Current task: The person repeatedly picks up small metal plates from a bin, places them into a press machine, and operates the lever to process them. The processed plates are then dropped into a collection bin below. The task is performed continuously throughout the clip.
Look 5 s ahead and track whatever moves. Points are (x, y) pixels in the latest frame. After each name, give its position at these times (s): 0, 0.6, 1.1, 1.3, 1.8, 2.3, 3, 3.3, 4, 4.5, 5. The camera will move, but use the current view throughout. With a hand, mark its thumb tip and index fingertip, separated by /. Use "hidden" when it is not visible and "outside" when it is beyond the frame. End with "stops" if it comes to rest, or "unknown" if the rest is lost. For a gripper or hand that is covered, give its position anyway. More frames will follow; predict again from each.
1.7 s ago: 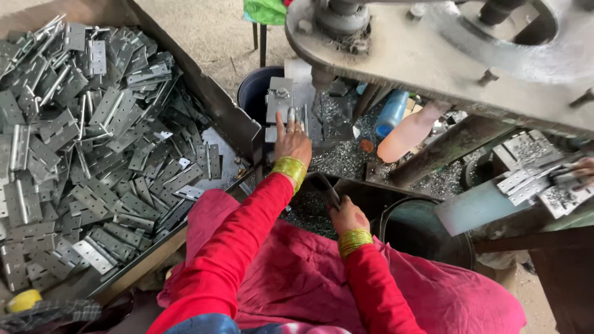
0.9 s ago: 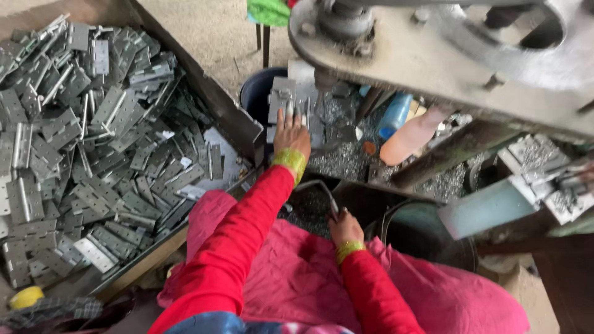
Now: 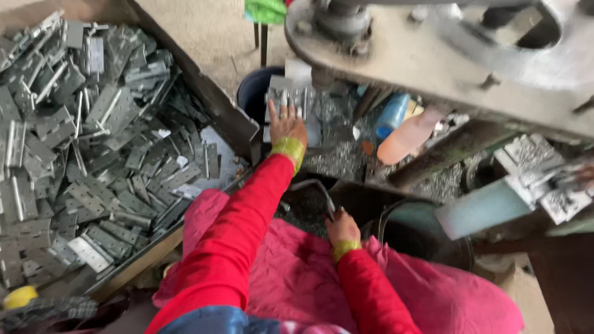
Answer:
bent metal press lever: (325, 193) (328, 192) (323, 167) (325, 169) (325, 171) (325, 173) (328, 180) (325, 192) (329, 182) stops
steel hinge plate: (296, 100) (293, 97) (296, 87) (296, 87) (296, 87) (296, 87) (296, 87) (296, 87) (296, 87) (296, 87) hidden
steel hinge plate: (212, 161) (212, 161) (212, 161) (203, 151) (193, 148) (297, 125) (303, 114) (301, 110) (304, 101) (303, 95) (301, 92)
left hand: (301, 124)/(297, 114) (302, 119)/(300, 105) (217, 163)/(199, 151) (227, 164)/(203, 145) (200, 161)/(191, 155) (285, 137)/(287, 132) (309, 136)/(300, 130) (309, 138)/(299, 127) (302, 127)/(297, 121) (305, 116)/(301, 103) (305, 112)/(300, 100)
right hand: (322, 214)/(333, 212) (328, 215)/(338, 210) (339, 181)/(345, 178) (342, 186)/(345, 182) (336, 188)/(341, 184) (333, 191)/(338, 186) (340, 199)/(343, 200) (324, 213)/(335, 212) (332, 203)/(344, 202) (328, 202)/(343, 201) (326, 203)/(338, 202)

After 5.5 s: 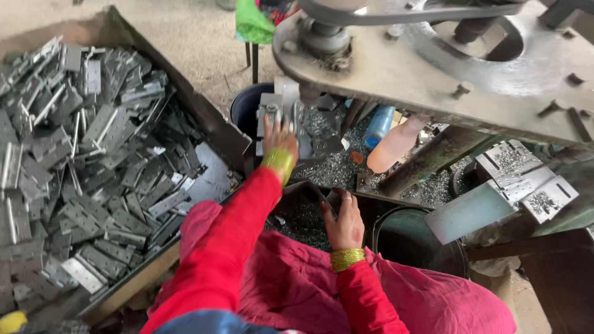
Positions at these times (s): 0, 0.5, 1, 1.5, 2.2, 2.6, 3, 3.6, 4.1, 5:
bent metal press lever: (317, 192) (316, 194) (318, 191) (321, 195) (319, 205) (319, 203) (319, 190) (317, 188) (315, 189) (326, 180)
steel hinge plate: (289, 111) (311, 126) (294, 138) (285, 125) (290, 116) (289, 109) (285, 102) stops
steel hinge plate: hidden hidden hidden hidden hidden hidden hidden (171, 192) (197, 181) (314, 197)
left hand: (296, 143)/(290, 134) (312, 135)/(310, 128) (290, 160)/(285, 161) (300, 149)/(289, 145) (292, 152)/(289, 131) (296, 127)/(290, 118) (274, 168)/(277, 155) (186, 196)/(184, 197) (203, 180)/(193, 170) (308, 192)/(306, 183)
right hand: (324, 206)/(341, 194) (322, 204)/(331, 196) (314, 204)/(332, 191) (323, 215)/(336, 213) (316, 226)/(329, 224) (320, 226)/(334, 221) (329, 208)/(345, 198) (333, 200)/(339, 197) (326, 202)/(332, 196) (332, 208)/(332, 186)

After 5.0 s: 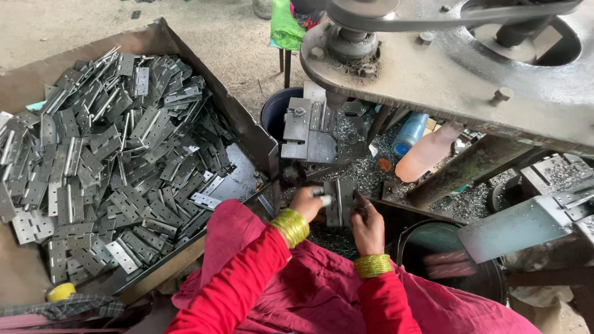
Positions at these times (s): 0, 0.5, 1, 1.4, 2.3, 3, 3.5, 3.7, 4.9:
bent metal press lever: (351, 186) (339, 199) (341, 197) (343, 199) (345, 205) (348, 200) (348, 208) (351, 206) (343, 200)
steel hinge plate: (338, 202) (321, 148) (321, 135) (321, 135) (320, 121) (321, 119) (324, 115) (325, 113) (333, 128)
left hand: (332, 197)/(330, 187) (321, 168)/(315, 156) (328, 152)/(319, 154) (329, 154)/(318, 148) (324, 147)/(319, 137) (317, 145)/(315, 144) (326, 135)/(323, 127) (329, 137)/(325, 128) (341, 143)/(342, 128)
right hand: (355, 214)/(357, 193) (339, 218)/(355, 205) (340, 214)/(356, 207) (343, 217)/(358, 217) (344, 223)/(356, 223) (352, 222)/(363, 221) (351, 226)/(363, 224) (351, 226)/(364, 225) (353, 212)/(363, 205)

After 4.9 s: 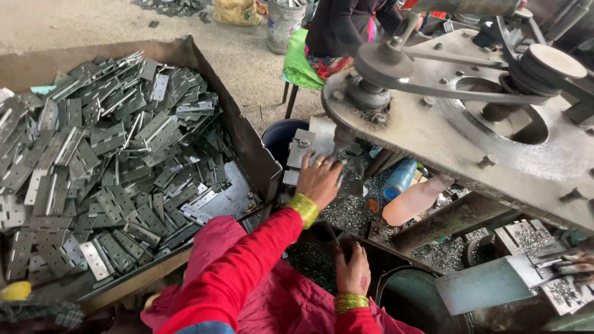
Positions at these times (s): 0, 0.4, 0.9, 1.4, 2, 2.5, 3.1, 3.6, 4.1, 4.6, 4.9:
bent metal press lever: (331, 234) (330, 234) (330, 243) (330, 244) (330, 242) (333, 240) (335, 228) (334, 238) (339, 206) stops
steel hinge plate: (332, 163) (320, 181) (319, 172) (320, 172) (320, 163) (320, 156) (323, 148) (318, 150) (323, 151) stops
left hand: (338, 178)/(340, 165) (318, 200)/(314, 185) (322, 193)/(316, 177) (316, 193)/(309, 195) (322, 174)/(325, 150) (321, 174)/(320, 161) (326, 160)/(322, 144) (317, 180)/(321, 165) (189, 210)/(184, 203) (240, 187)/(224, 165) (235, 176)/(230, 163)
right hand: (339, 247)/(349, 242) (335, 247)/(345, 243) (329, 262)/(342, 262) (328, 263)/(339, 264) (329, 266)/(339, 268) (331, 260)/(343, 262) (336, 248)/(349, 248) (334, 263)/(342, 260) (367, 201)/(373, 203) (374, 210)/(376, 206) (376, 210)/(381, 207)

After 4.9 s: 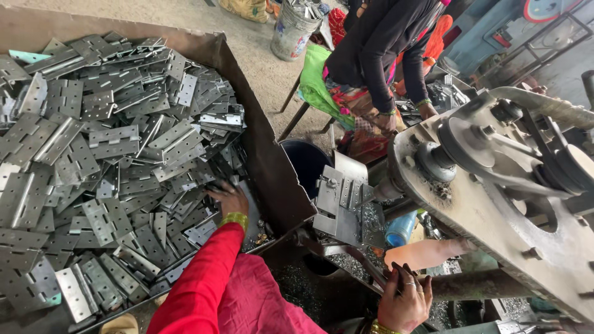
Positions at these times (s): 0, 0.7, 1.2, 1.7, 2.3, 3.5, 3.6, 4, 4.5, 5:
bent metal press lever: (360, 257) (361, 254) (353, 261) (351, 273) (351, 275) (339, 275) (338, 274) (331, 278) stops
steel hinge plate: hidden (226, 220) (199, 222) (177, 218) (181, 204) (334, 220) (333, 215) (334, 208) (337, 200) (336, 197)
left hand: (238, 194)/(235, 178) (226, 236)/(236, 218) (204, 223)/(193, 217) (183, 222)/(178, 211) (184, 204)/(177, 195) (340, 244)/(332, 222) (334, 237)/(323, 226) (336, 225)/(329, 210) (338, 216)/(329, 203) (335, 216)/(329, 202)
right hand: (397, 269)/(401, 265) (398, 269)/(404, 268) (382, 278)/(387, 276) (361, 299)/(368, 294) (356, 297)/(362, 293) (347, 303)/(349, 294) (344, 292)/(345, 291) (331, 302)/(340, 297) stops

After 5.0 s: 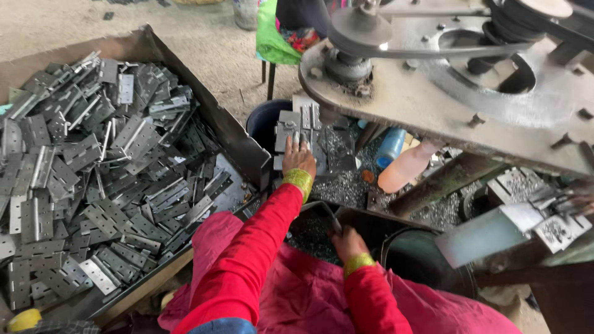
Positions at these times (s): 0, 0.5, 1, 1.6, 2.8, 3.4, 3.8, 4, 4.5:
bent metal press lever: (330, 214) (330, 221) (330, 218) (331, 217) (340, 206) (335, 213) stops
steel hinge plate: (309, 140) (308, 141) (309, 135) (309, 134) (309, 135) (317, 148) (310, 161) (312, 159) (309, 151)
left hand: (312, 157)/(305, 147) (313, 157)/(308, 141) (314, 157)/(308, 146) (309, 154)/(307, 145) (319, 163)/(310, 154) (327, 152)/(330, 157) (308, 183)/(306, 175) (328, 174)/(309, 172) (315, 169)/(305, 174)
right hand: (332, 230)/(340, 229) (331, 237)/(342, 236) (330, 240)/(341, 236) (335, 238)/(344, 234) (346, 222)/(360, 210) (338, 226)/(349, 214) (330, 234)/(346, 219) (330, 234)/(346, 218) (330, 233)/(344, 226)

